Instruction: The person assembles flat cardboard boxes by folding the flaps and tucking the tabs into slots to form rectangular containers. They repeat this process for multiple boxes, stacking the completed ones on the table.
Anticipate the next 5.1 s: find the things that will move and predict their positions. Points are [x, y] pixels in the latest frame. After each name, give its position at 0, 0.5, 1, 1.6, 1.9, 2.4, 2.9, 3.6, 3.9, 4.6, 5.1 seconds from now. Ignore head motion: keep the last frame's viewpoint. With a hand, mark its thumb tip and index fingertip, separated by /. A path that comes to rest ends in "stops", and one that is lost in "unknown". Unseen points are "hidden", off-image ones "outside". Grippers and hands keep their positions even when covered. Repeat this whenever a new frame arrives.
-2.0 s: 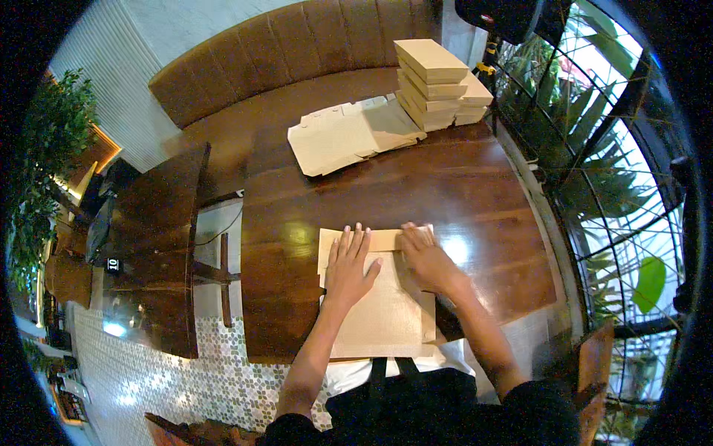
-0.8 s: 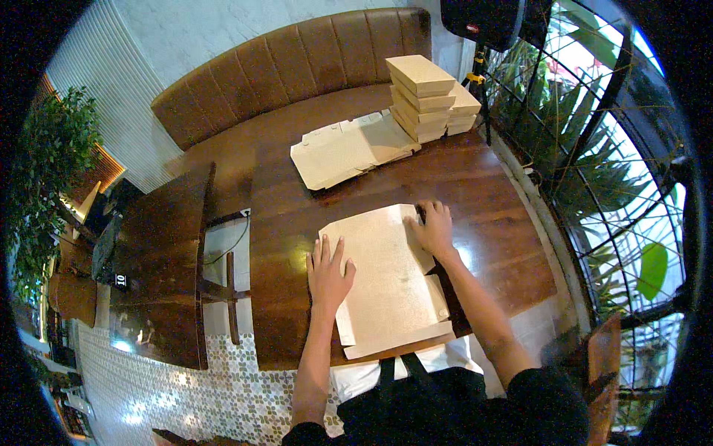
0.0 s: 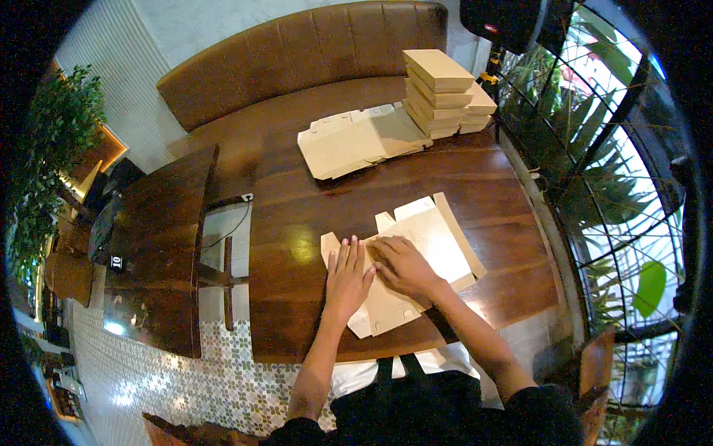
left hand: [373, 270]/[359, 243] [368, 270]/[364, 245] [363, 265]/[346, 241] [386, 252]/[378, 225] [387, 252]/[378, 226] [388, 252]/[378, 226] [387, 254]/[376, 227] [388, 255]/[376, 227] [388, 254]/[376, 227] [386, 251]/[371, 226] [394, 238]/[378, 210]
right hand: [380, 266]/[375, 245] [386, 244]/[384, 213] [386, 238]/[381, 227] [391, 248]/[392, 221] [389, 246]/[393, 220] [389, 253]/[385, 229] [389, 252]/[385, 228] [390, 251]/[386, 230] [389, 258]/[381, 237] [401, 217]/[400, 202] [405, 237]/[403, 220]

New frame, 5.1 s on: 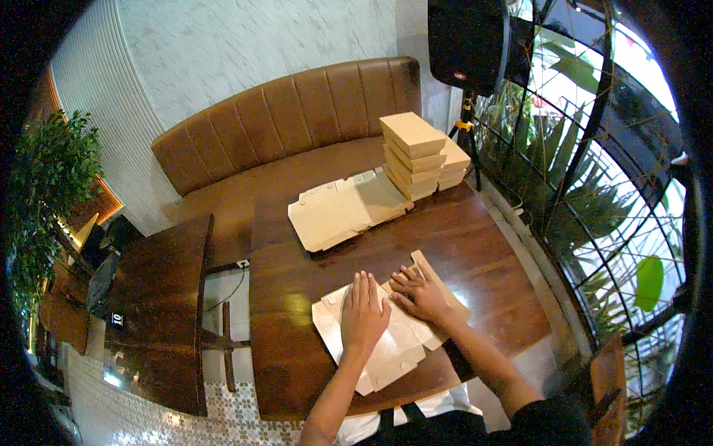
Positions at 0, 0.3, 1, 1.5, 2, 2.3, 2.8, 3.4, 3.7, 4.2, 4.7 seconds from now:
left hand: [384, 300]/[366, 276] [411, 298]/[396, 278] [409, 298]/[395, 281] [407, 303]/[390, 287] [406, 305]/[391, 288] [406, 306]/[389, 289] [407, 303]/[390, 286] [398, 304]/[390, 283] [388, 301]/[377, 286] [390, 297]/[388, 278] [392, 299]/[381, 278]
right hand: [395, 298]/[392, 282] [404, 296]/[399, 275] [402, 297]/[400, 280] [397, 303]/[390, 285] [400, 304]/[393, 284] [398, 306]/[391, 289] [398, 305]/[401, 278] [420, 260]/[430, 249] [413, 270]/[412, 267] [415, 273]/[417, 263] [413, 282]/[415, 271]

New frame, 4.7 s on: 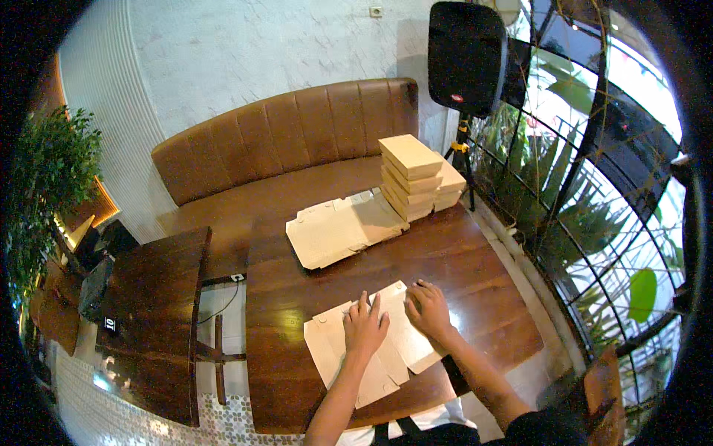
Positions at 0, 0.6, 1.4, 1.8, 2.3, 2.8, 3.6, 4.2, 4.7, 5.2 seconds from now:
flat brown cardboard box blank: [379, 341] [379, 339] [377, 337] [370, 346] [367, 347] stops
left hand: [387, 316]/[376, 296] [377, 311]/[368, 296] [339, 305]/[335, 298] [376, 321]/[372, 297] [372, 315]/[369, 296] [372, 314]/[368, 295] [380, 319]/[382, 301] [381, 322]/[381, 303] [381, 320]/[382, 304] [381, 321]/[380, 298]
right hand: [408, 301]/[410, 289] [414, 304]/[414, 283] [402, 307]/[414, 285] [381, 325]/[375, 305] [377, 332]/[378, 304] [377, 351]/[385, 315] [396, 346]/[399, 321] [382, 354]/[389, 325] [379, 348]/[387, 319] [406, 346]/[409, 323]

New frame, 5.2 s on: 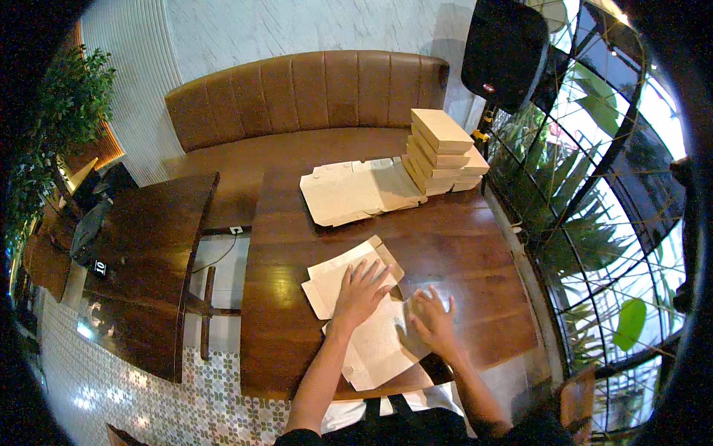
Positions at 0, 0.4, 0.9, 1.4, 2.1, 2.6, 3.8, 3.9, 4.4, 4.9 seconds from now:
flat brown cardboard box blank: [367, 313] [366, 313] [356, 306] [351, 305] [347, 305] [347, 302] [329, 300] stops
left hand: [387, 290]/[389, 267] [395, 292]/[386, 263] [392, 293]/[381, 259] [388, 292]/[365, 255] [384, 291]/[357, 257] [395, 299]/[365, 261] [359, 279]/[340, 262] [360, 278]/[342, 263] [384, 294]/[387, 269] [370, 292]/[372, 267]
right hand: [409, 320]/[415, 296] [413, 327]/[415, 314] [380, 333]/[391, 300] [396, 351]/[406, 319] [411, 346]/[411, 329] [399, 350]/[403, 322] [365, 341]/[378, 305] [365, 341]/[379, 305] [363, 349]/[378, 309] [358, 344]/[370, 307]

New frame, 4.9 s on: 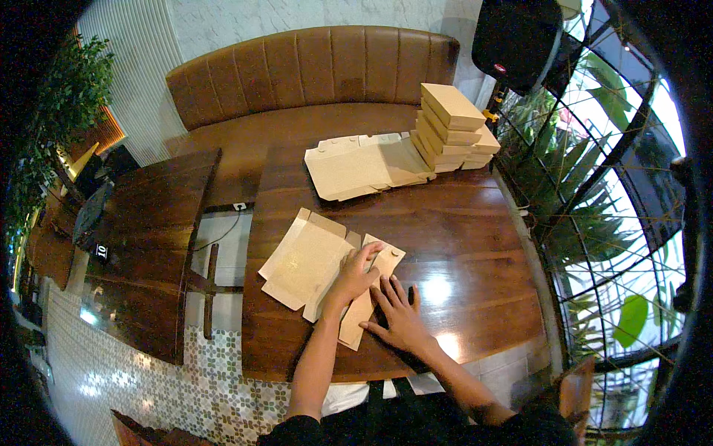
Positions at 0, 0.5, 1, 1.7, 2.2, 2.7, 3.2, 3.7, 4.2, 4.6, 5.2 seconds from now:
flat brown cardboard box blank: [331, 277] [325, 276] [329, 273] [335, 276] [363, 274] [367, 270] [382, 270] [380, 270] [394, 294] [397, 268] [370, 262]
left hand: [376, 269]/[378, 243] [371, 268]/[380, 255] [358, 254]/[363, 240] [357, 262]/[353, 240] [354, 258]/[349, 238] [356, 265]/[353, 250] [324, 250]/[322, 247] [347, 263]/[344, 241] [343, 252]/[346, 238] [359, 260]/[363, 251] [394, 282]/[396, 264]
right hand: [362, 324]/[375, 286] [361, 355]/[363, 311] [365, 347]/[368, 309] [396, 319]/[399, 306] [429, 256]/[442, 239] [394, 295]/[402, 262] [411, 313]/[417, 285] [391, 346]/[385, 321] [406, 312]/[410, 281] [417, 289]/[425, 265] [427, 272]/[438, 258]

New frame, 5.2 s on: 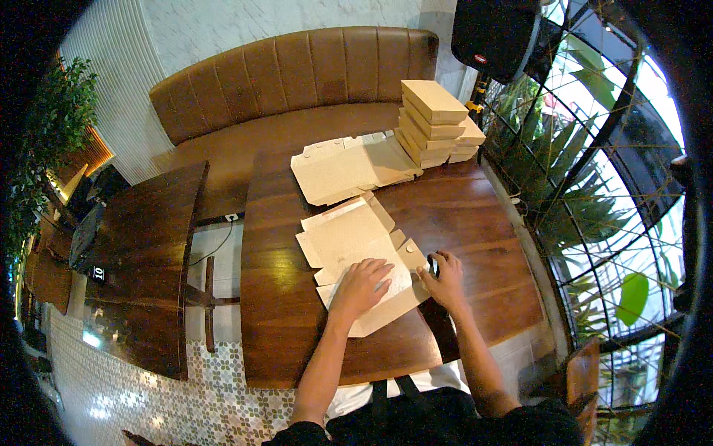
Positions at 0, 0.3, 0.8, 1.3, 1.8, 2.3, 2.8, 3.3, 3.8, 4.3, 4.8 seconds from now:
left hand: [389, 281]/[390, 263] [391, 277]/[383, 247] [390, 275]/[380, 244] [418, 304]/[408, 282] [398, 286]/[407, 268] [393, 284]/[404, 267] [407, 290]/[409, 264] [411, 286]/[408, 263] [409, 285]/[404, 273] [398, 281]/[394, 275] [398, 287]/[396, 287]
right hand: [421, 268]/[431, 254] [397, 293]/[404, 272] [399, 290]/[402, 268] [425, 267]/[425, 262] [425, 258]/[422, 266] [418, 265]/[417, 268] [417, 266]/[417, 259] [418, 269]/[418, 262] [418, 271]/[416, 264] [411, 281]/[410, 274] [405, 287]/[406, 281]

